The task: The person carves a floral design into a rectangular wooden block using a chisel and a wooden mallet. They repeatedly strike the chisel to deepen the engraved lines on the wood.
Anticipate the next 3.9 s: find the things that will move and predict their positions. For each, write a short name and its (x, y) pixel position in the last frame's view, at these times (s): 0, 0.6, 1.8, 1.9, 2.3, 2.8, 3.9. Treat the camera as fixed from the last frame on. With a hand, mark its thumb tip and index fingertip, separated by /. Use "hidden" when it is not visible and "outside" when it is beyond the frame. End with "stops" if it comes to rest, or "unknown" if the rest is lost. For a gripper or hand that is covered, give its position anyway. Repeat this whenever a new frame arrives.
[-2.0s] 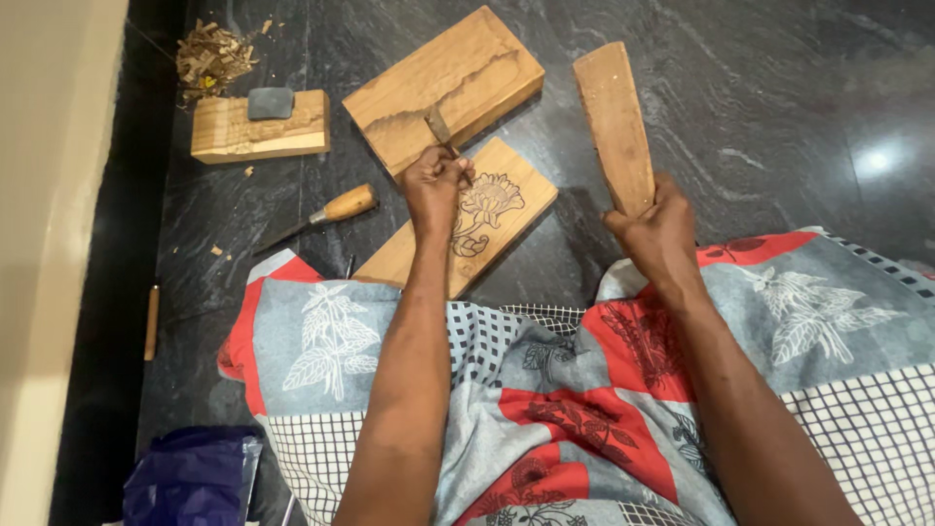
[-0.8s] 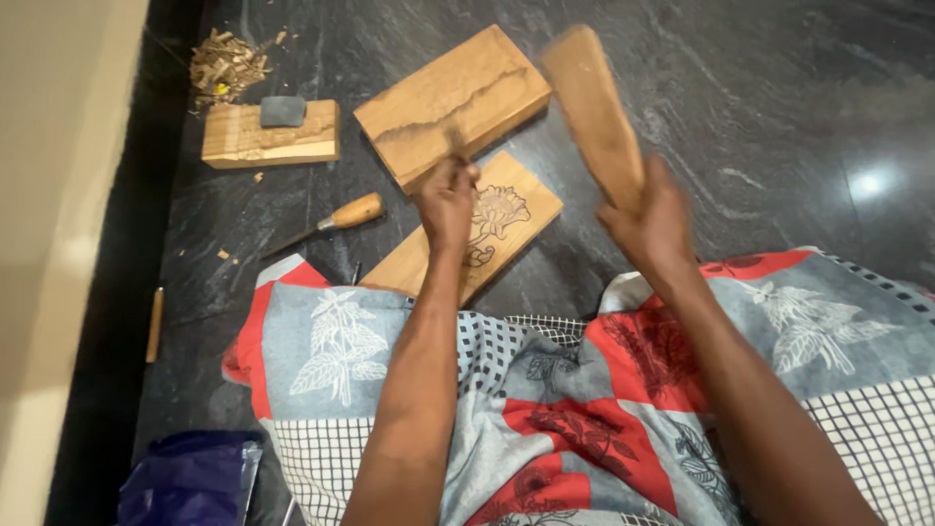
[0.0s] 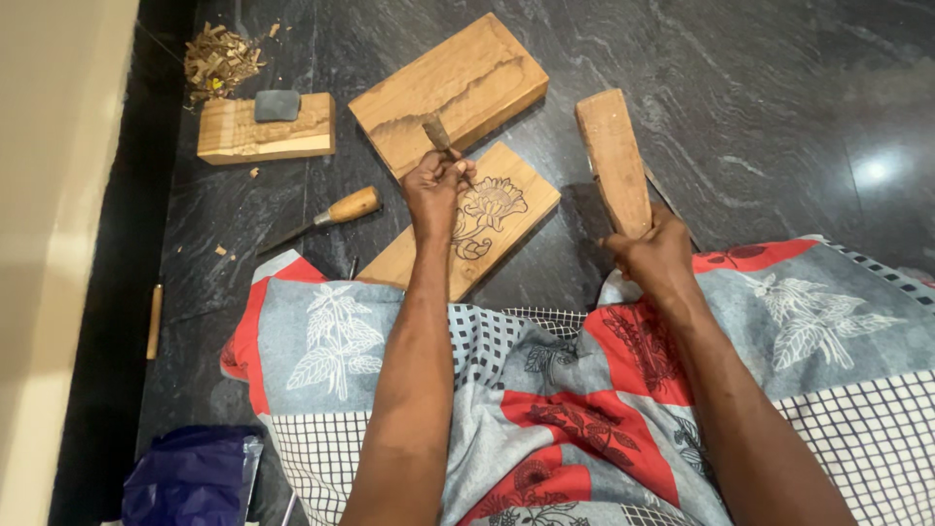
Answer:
wooden mallet: (617, 167) (610, 170) (567, 111) (589, 172) (596, 221) stops
small dark-handled carving chisel: (446, 148) (447, 148) (438, 140) (396, 138) (455, 151) (466, 160) (465, 163)
left hand: (461, 161)/(463, 157) (462, 162)/(464, 156) (451, 152)/(454, 148) (422, 146)/(422, 139) (467, 165)/(470, 161) (466, 174)/(474, 171) (468, 175)/(476, 164)
right hand: (606, 238)/(621, 219) (603, 242)/(618, 222) (582, 193)/(608, 158) (597, 243)/(616, 212) (584, 272)/(595, 270) (582, 273)/(591, 265) (579, 272)/(590, 259)

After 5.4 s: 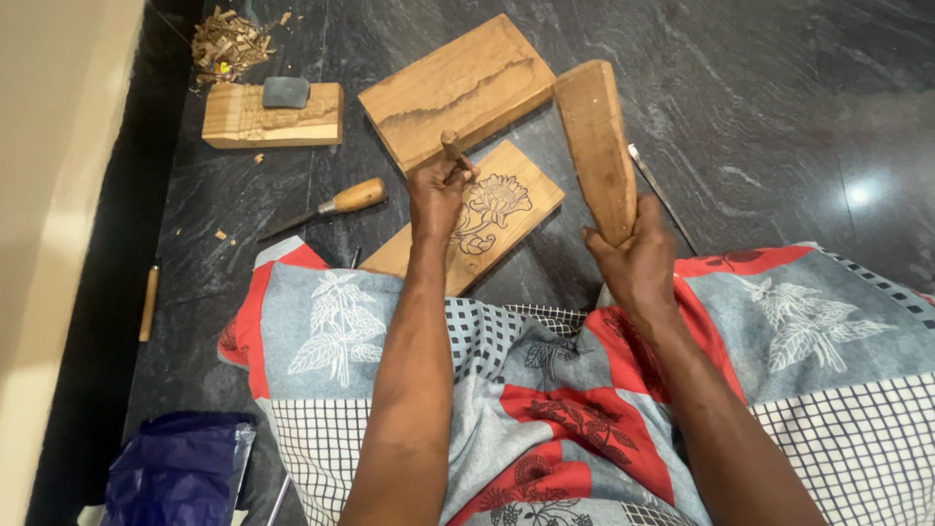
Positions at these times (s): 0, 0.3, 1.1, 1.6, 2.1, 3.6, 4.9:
wooden mallet: (599, 155) (598, 149) (585, 148) (578, 152) (520, 148) (596, 223) (599, 83)
small dark-handled carving chisel: (457, 158) (465, 157) (452, 160) (454, 158) (478, 160) (448, 148) (446, 151)
right hand: (586, 230)/(623, 211) (587, 222)/(627, 200) (590, 221)/(624, 191) (590, 223)/(622, 192) (568, 193)/(590, 169) (576, 273)/(588, 274) (590, 168)/(626, 133)

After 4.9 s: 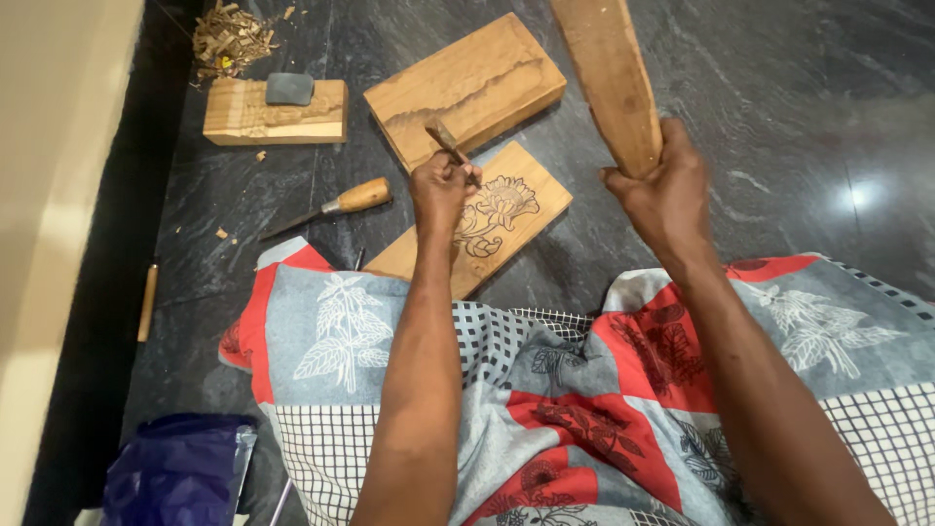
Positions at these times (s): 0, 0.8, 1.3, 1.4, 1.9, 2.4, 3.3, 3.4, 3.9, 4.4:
wooden mallet: (615, 85) (531, 45) (583, 43) (578, 39) (559, 32) (533, 108) (609, 210) stops
small dark-handled carving chisel: (454, 150) (458, 152) (473, 148) (476, 147) (470, 148) (477, 157) (456, 156) (457, 158) (457, 158) (465, 155)
right hand: (604, 170)/(640, 136) (577, 122)/(594, 76) (581, 105)/(623, 58) (573, 102)/(593, 66) (589, 81)/(601, 25) (601, 154)/(605, 122) (585, 264)/(598, 262) stops

